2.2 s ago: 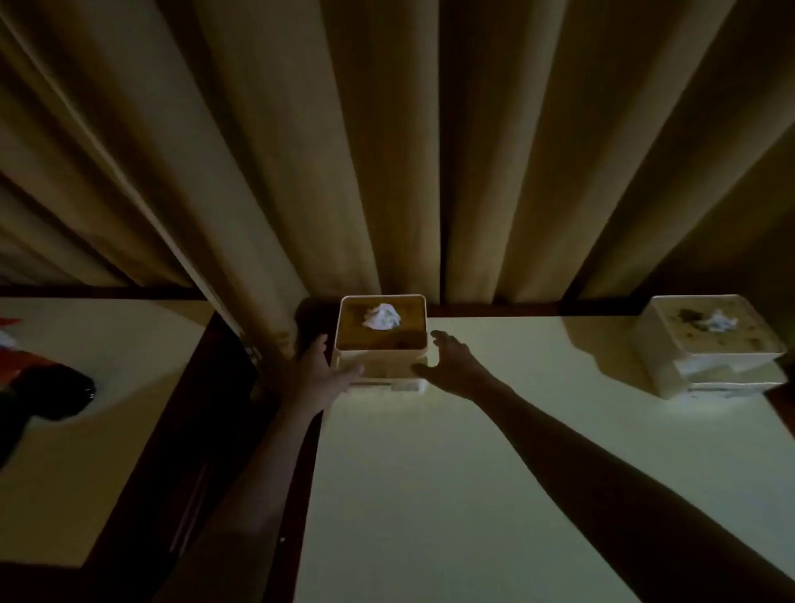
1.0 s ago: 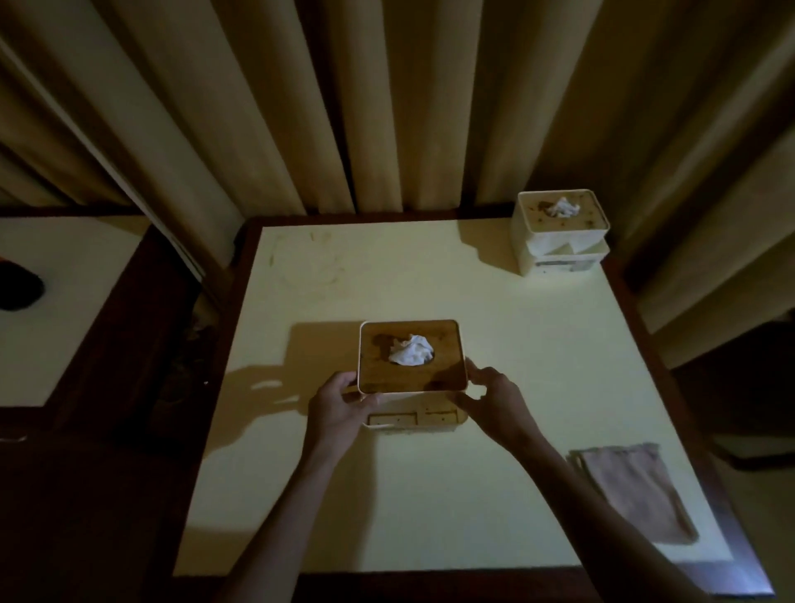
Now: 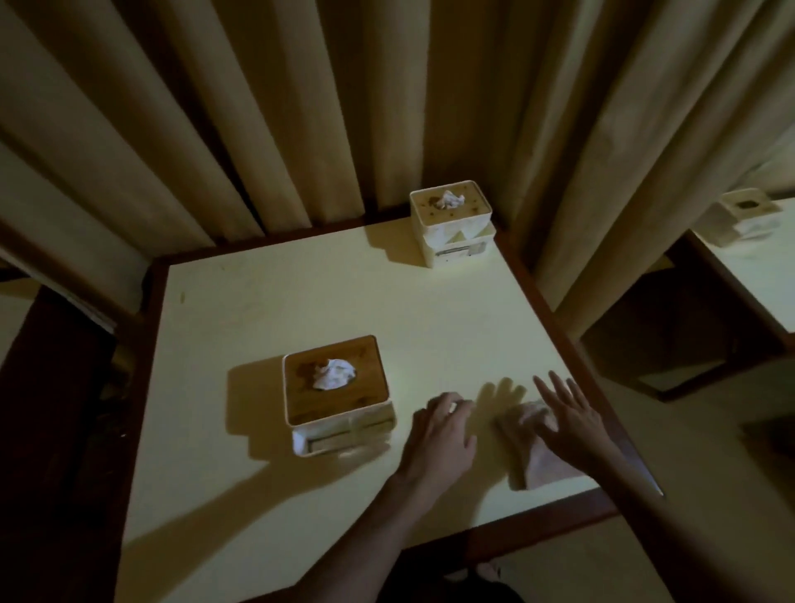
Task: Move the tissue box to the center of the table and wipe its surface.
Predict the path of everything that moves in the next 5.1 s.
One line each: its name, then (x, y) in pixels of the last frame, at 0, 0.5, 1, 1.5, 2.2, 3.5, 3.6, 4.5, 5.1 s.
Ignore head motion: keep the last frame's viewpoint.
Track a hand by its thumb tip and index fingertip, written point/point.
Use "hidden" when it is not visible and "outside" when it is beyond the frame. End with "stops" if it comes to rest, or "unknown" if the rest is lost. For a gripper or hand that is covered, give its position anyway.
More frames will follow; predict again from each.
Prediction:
pinkish wiping cloth: (544, 445) (531, 422) (497, 412) (365, 416) (255, 411) (303, 406) (301, 373) (296, 374) (298, 357)
left hand: (475, 426)/(474, 393) (525, 432)/(521, 396) (486, 404)/(499, 384) (370, 402)/(350, 377) (270, 399)/(252, 375) (311, 402)/(318, 404) (307, 369)/(317, 370) (299, 363)/(307, 358) (303, 357)/(308, 343)
right hand: (524, 418)/(535, 370) (568, 451)/(581, 392) (570, 440)/(586, 385) (428, 395)/(426, 362) (321, 405)/(327, 383) (364, 414)/(358, 328) (365, 413)/(358, 328) (347, 417)/(380, 363) (360, 428)/(355, 344)

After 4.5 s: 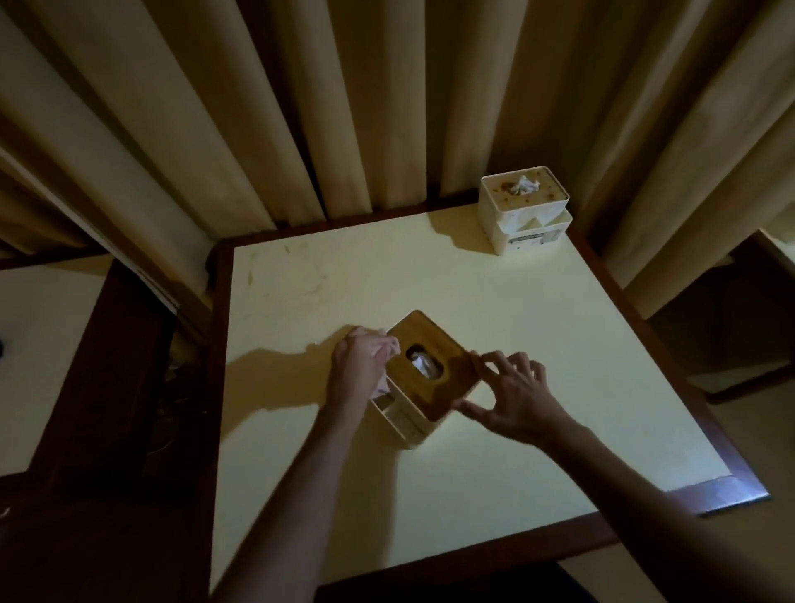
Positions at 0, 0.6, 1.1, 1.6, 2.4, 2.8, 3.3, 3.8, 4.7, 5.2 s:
white tissue box with wooden lid: (425, 375) (412, 377) (410, 377) (412, 377) (430, 371) (430, 371) (430, 371) (430, 366) stops
pinkish wiping cloth: (386, 357) (386, 340) (392, 408) (396, 401) (395, 344) (405, 391) (396, 354) (393, 390) (418, 421) (401, 364)
left hand: (388, 346)/(395, 342) (390, 341)/(394, 327) (402, 391)/(408, 390) (407, 399)/(411, 396) (393, 350)/(402, 342) (406, 387)/(414, 392) (394, 354)/(401, 344) (390, 391)/(390, 374) (426, 403)/(428, 391) (407, 348)/(409, 342)
right hand: (456, 401)/(470, 348) (455, 414)/(442, 328) (451, 417)/(440, 331) (454, 415)/(442, 330) (460, 412)/(463, 347) (466, 406)/(461, 322) (462, 411)/(451, 322) (454, 408)/(465, 322) (463, 391)/(455, 348) (464, 389)/(455, 348)

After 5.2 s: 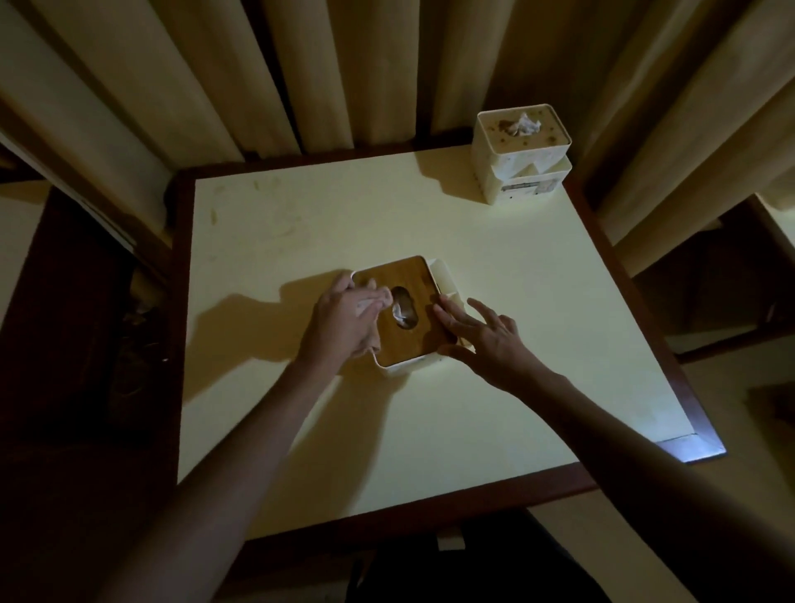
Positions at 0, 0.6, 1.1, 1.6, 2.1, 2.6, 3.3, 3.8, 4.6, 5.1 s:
white tissue box with wooden lid: (406, 313) (436, 302) (436, 295) (433, 298) (435, 296) (434, 298) (434, 296) (432, 295) (435, 292) (447, 284)
pinkish wiping cloth: (375, 317) (387, 317) (368, 344) (385, 329) (400, 329) (399, 329) (397, 337) (443, 393) (328, 361) (356, 347)
left hand: (382, 300)/(385, 294) (384, 309)/(395, 300) (358, 321)/(359, 305) (372, 308)/(366, 296) (391, 312)/(386, 301) (389, 322)/(390, 309) (388, 337)/(397, 345) (437, 374)/(437, 368) (331, 351)/(334, 347) (357, 344)/(338, 326)
right hand: (441, 345)/(434, 302) (451, 357)/(444, 316) (440, 295)/(431, 264) (433, 291)/(427, 263) (433, 293)/(427, 263) (428, 294)/(427, 263) (429, 295)/(427, 263) (429, 295)/(425, 263) (406, 298)/(420, 256) (425, 268)/(440, 237)

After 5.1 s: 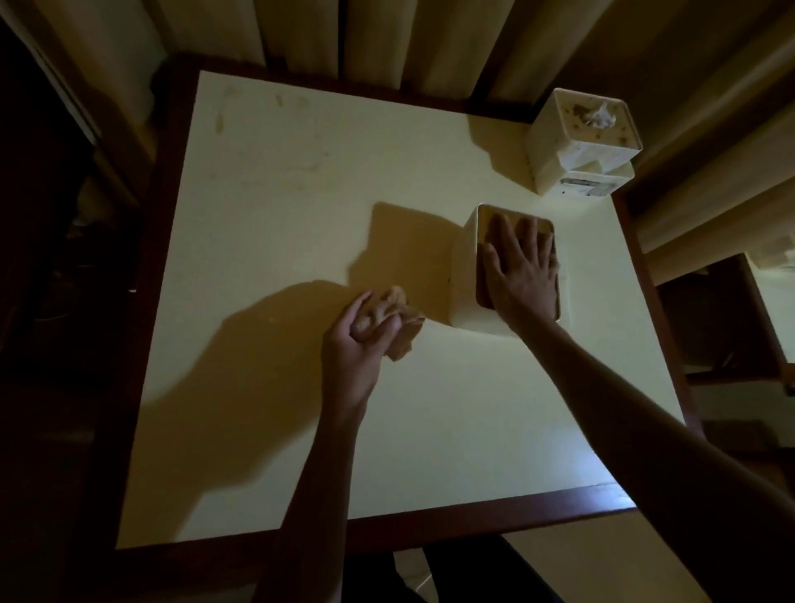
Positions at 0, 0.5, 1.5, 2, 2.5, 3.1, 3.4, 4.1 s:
pinkish wiping cloth: (393, 322) (417, 301) (451, 252) (478, 280) (459, 255) (447, 262) (503, 332) (436, 326)
left hand: (397, 319)/(373, 292) (417, 300)/(405, 280) (464, 247)/(441, 230) (489, 273)/(473, 256) (452, 253)/(459, 260) (447, 259)/(450, 256) (499, 319)/(506, 322) (435, 308)/(420, 290)
right hand: (487, 245)/(507, 213) (502, 253)/(497, 216) (499, 249)/(490, 215) (502, 249)/(492, 214) (499, 248)/(491, 213) (499, 250)/(490, 214) (502, 248)/(492, 213) (489, 234)/(516, 203)

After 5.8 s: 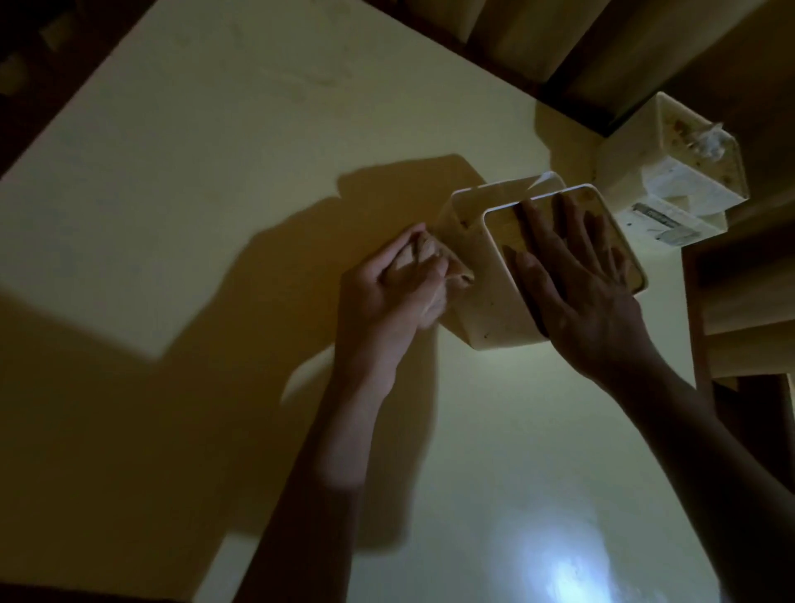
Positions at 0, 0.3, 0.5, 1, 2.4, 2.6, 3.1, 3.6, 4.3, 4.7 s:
white tissue box with wooden lid: hidden (538, 262) (537, 259) (540, 259) (538, 262) (531, 263) (526, 267) (519, 254) (535, 261) (536, 262)
pinkish wiping cloth: hidden (456, 238) (506, 327) (425, 217) (429, 312) (412, 307) (388, 283) (395, 258) (408, 230) (432, 224)

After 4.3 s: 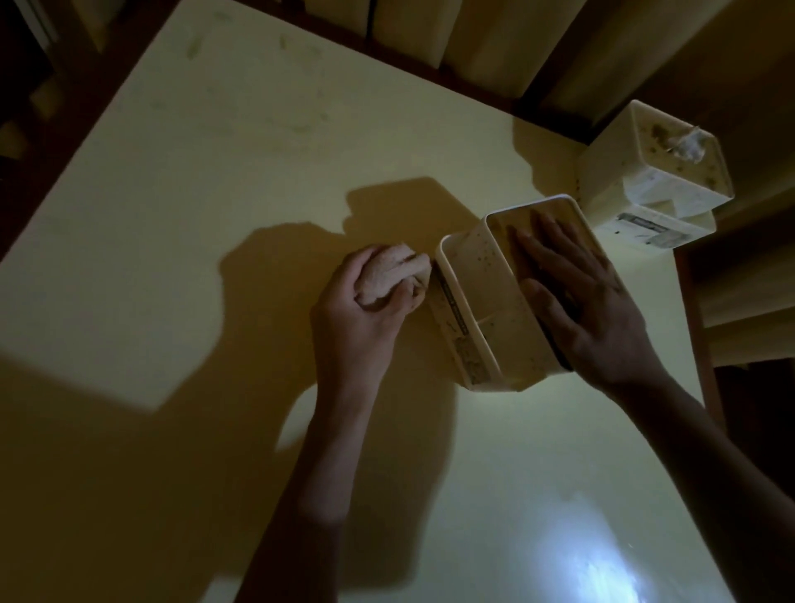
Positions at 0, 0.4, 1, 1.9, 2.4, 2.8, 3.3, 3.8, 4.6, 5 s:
pinkish wiping cloth: (394, 275) (416, 266) (482, 398) (436, 340) (470, 251) (480, 260) (489, 291) (473, 249) (483, 245) (507, 339)
left hand: (412, 281)/(389, 243) (439, 258)/(430, 229) (501, 381)/(486, 354) (472, 328)/(437, 296) (489, 245)/(475, 238) (477, 255)/(481, 227) (497, 286)/(503, 272) (474, 238)/(479, 228) (490, 229)/(481, 209) (509, 332)/(511, 320)
right hand: (533, 280)/(529, 225) (536, 280)/(530, 225) (534, 284)/(526, 227) (535, 280)/(529, 225) (535, 280)/(527, 225) (535, 279)/(528, 225) (536, 278)/(526, 224) (534, 275)/(523, 224) (560, 263)/(531, 223) (558, 261)/(529, 222)

